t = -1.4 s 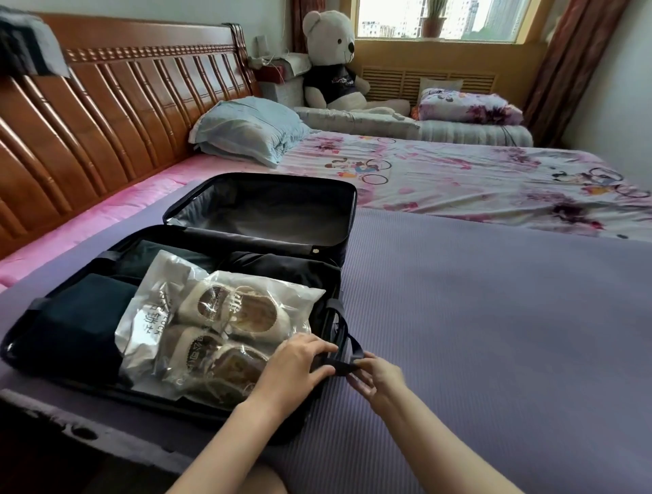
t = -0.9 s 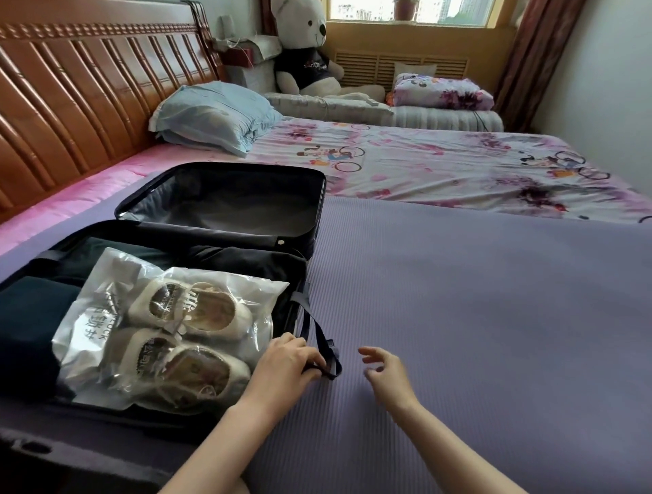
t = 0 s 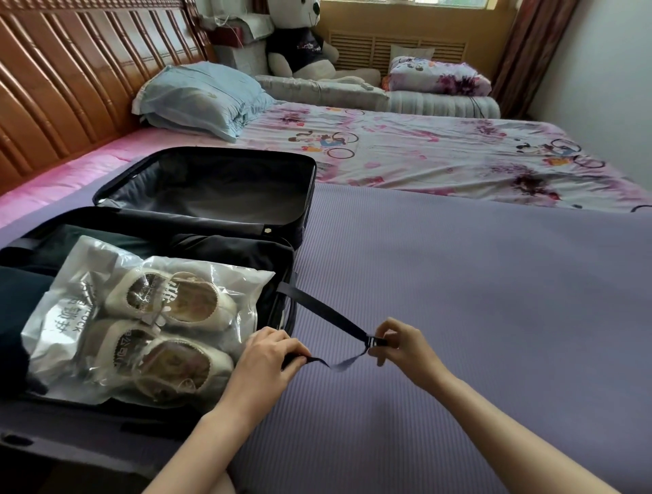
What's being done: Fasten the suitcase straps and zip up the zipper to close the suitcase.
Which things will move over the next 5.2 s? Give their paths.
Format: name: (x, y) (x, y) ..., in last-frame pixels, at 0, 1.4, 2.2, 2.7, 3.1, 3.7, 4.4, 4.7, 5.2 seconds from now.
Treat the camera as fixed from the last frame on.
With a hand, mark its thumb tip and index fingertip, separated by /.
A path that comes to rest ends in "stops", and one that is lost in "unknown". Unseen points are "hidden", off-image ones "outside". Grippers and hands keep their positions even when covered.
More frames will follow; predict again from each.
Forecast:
black hard-shell suitcase: (153, 275) (153, 275) (144, 288) (163, 289) (307, 304) (409, 319) (402, 310) stops
gray strap with buckle socket: (357, 338) (335, 313) (623, 376) stops
gray strap with buckle tongue: outside outside outside outside outside outside outside (216, 344) (212, 292)
left hand: (308, 354)/(313, 352) (341, 314)/(340, 303) (52, 378)/outside (67, 376)/outside (250, 398)/(173, 401) (392, 438)/(317, 430) (201, 359)/(196, 334) (208, 364)/(216, 344) (198, 296)/(197, 282)
right hand: (370, 351)/(380, 347) (342, 298)/(328, 321) (239, 338)/(287, 296) (283, 336)/(289, 292) (446, 359)/(442, 313) (579, 403)/(559, 357) (281, 311)/(279, 292) (293, 320)/(282, 309) (297, 303)/(276, 297)

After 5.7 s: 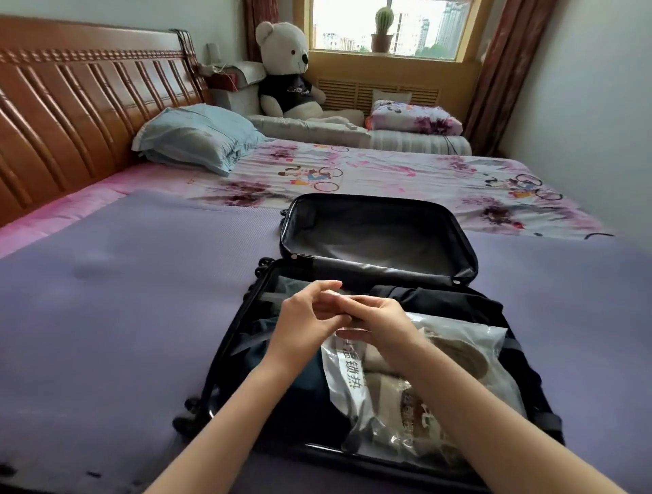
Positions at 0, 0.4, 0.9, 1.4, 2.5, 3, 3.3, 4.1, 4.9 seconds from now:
gray strap with buckle socket: (547, 374) (547, 374) (547, 374) (547, 374) (593, 418) (589, 371) (517, 305) (415, 342) (407, 337)
gray strap with buckle tongue: (280, 309) (331, 300) (367, 314) (398, 334) (388, 335) (382, 333) (378, 328) (359, 334) (361, 332)
left hand: (348, 321)/(343, 284) (349, 300)/(351, 269) (374, 320)/(378, 322) (391, 335)/(399, 333) (391, 337)/(403, 337) (390, 334)/(398, 334) (386, 329)/(399, 327) (369, 330)/(375, 328) (377, 328)/(383, 324)
right hand: (338, 295)/(329, 301) (346, 286)/(340, 294) (379, 308)/(379, 314) (576, 398)/(556, 369) (594, 406)/(587, 399) (579, 361)/(593, 365) (475, 305)/(473, 297) (399, 348)/(397, 323) (391, 342)/(391, 314)

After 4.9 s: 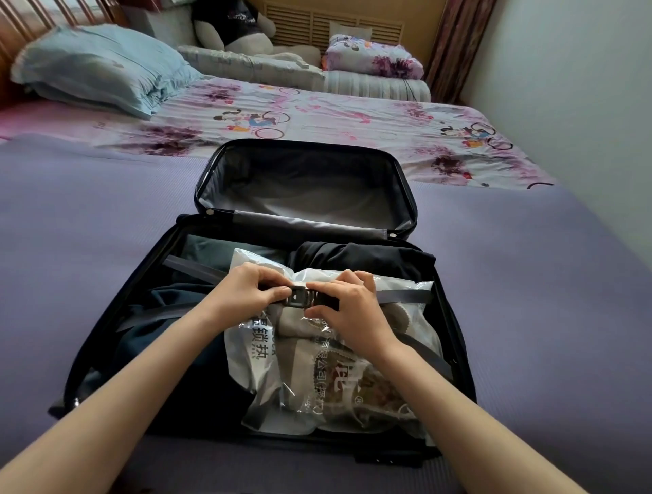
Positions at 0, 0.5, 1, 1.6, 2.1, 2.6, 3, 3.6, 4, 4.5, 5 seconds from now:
black hard-shell suitcase: (290, 295) (290, 295) (290, 295) (292, 269) (300, 239) (312, 215) (313, 203) (321, 204) (312, 200) (269, 275) (272, 304)
gray strap with buckle socket: (324, 299) (321, 300) (373, 305) (373, 305) (373, 305) (373, 305) (373, 305) (373, 305) (373, 305) (373, 305) hidden
gray strap with buckle tongue: (280, 295) (279, 297) (218, 294) (218, 294) (218, 294) (218, 294) (218, 294) (218, 294) (218, 294) (218, 294) hidden
left hand: (289, 291)/(297, 287) (291, 295)/(300, 288) (323, 263)/(322, 233) (360, 238)/(355, 223) (403, 176)/(379, 167) (425, 137)/(415, 111) (447, 147)/(441, 114) (494, 42)/(459, 5) (525, 66)/(489, 44) (474, 254)/(465, 83) (431, 440)/(431, 321)
right hand: (303, 306)/(306, 274) (298, 308)/(300, 277) (407, 228)/(410, 231) (399, 229)/(406, 236) (407, 227)/(412, 203) (411, 219)/(425, 198) (434, 200)/(434, 163) (450, 218)/(467, 177) (557, 106)/(506, 114) (553, 158)/(489, 167) (488, 418)/(496, 326)

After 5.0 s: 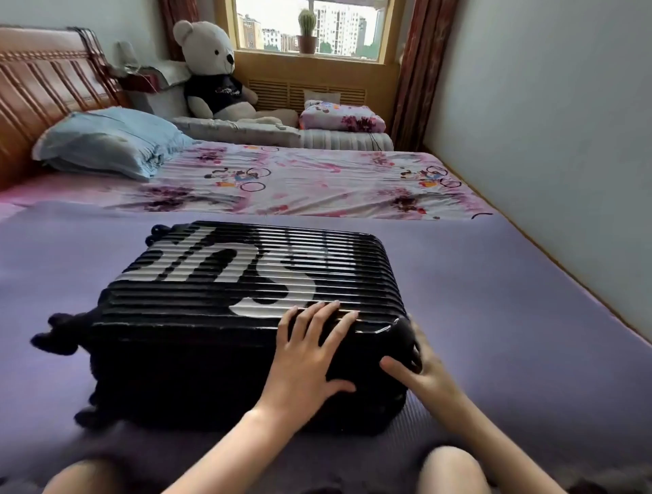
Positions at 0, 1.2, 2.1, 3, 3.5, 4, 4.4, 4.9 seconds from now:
black hard-shell suitcase: (250, 321) (296, 322) stops
left hand: (355, 397)/(349, 313) (96, 425)/(54, 388) (115, 419)/(88, 387) (22, 309)/(25, 301) (159, 214)/(166, 208) (175, 230)/(189, 228) (196, 249)/(218, 259) (193, 256)/(194, 258)
right hand: (374, 365)/(392, 314) (115, 386)/(128, 308) (98, 385)/(65, 337) (119, 277)/(119, 263) (195, 225)/(210, 224) (192, 228)/(214, 228) (202, 224)/(220, 231) (166, 229)/(186, 224)

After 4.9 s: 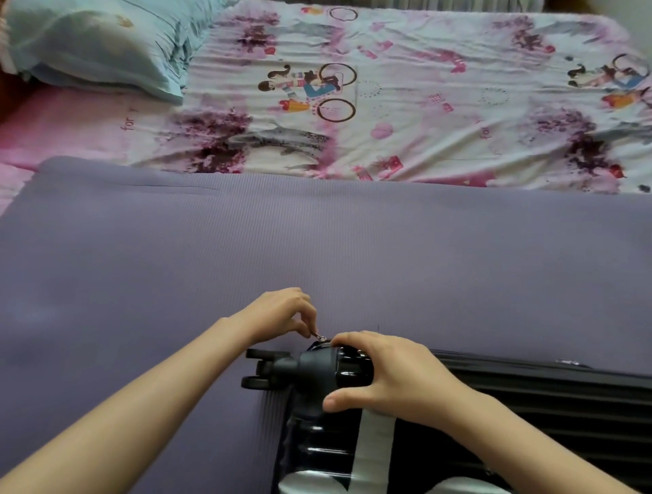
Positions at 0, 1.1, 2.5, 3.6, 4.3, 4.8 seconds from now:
metal zipper pull: (319, 337) outside outside outside outside outside
left hand: (314, 332)/(315, 331) outside outside outside outside outside
right hand: (317, 403)/(323, 328) outside outside outside outside outside

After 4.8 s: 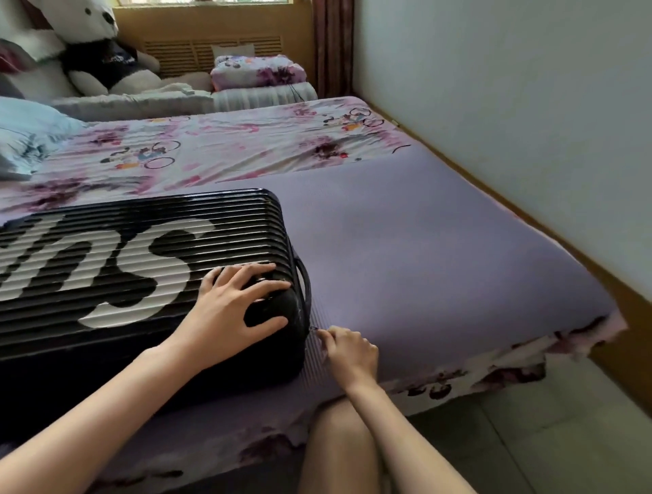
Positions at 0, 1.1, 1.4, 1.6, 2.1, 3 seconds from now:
metal zipper pull: (314, 331) (309, 284) stops
metal zipper pull: hidden hidden hidden hidden (276, 222) (305, 278)
left hand: (287, 317)/(291, 285) (253, 175)/(258, 166) (238, 188)/(242, 191) (238, 185)/(243, 189) (266, 174)/(266, 179) (273, 201)/(268, 187)
right hand: (319, 325)/(330, 340) (290, 215)/(279, 209) (266, 220)/(251, 220) (267, 226)/(248, 231) (277, 220)/(272, 224) (318, 276)/(309, 279)

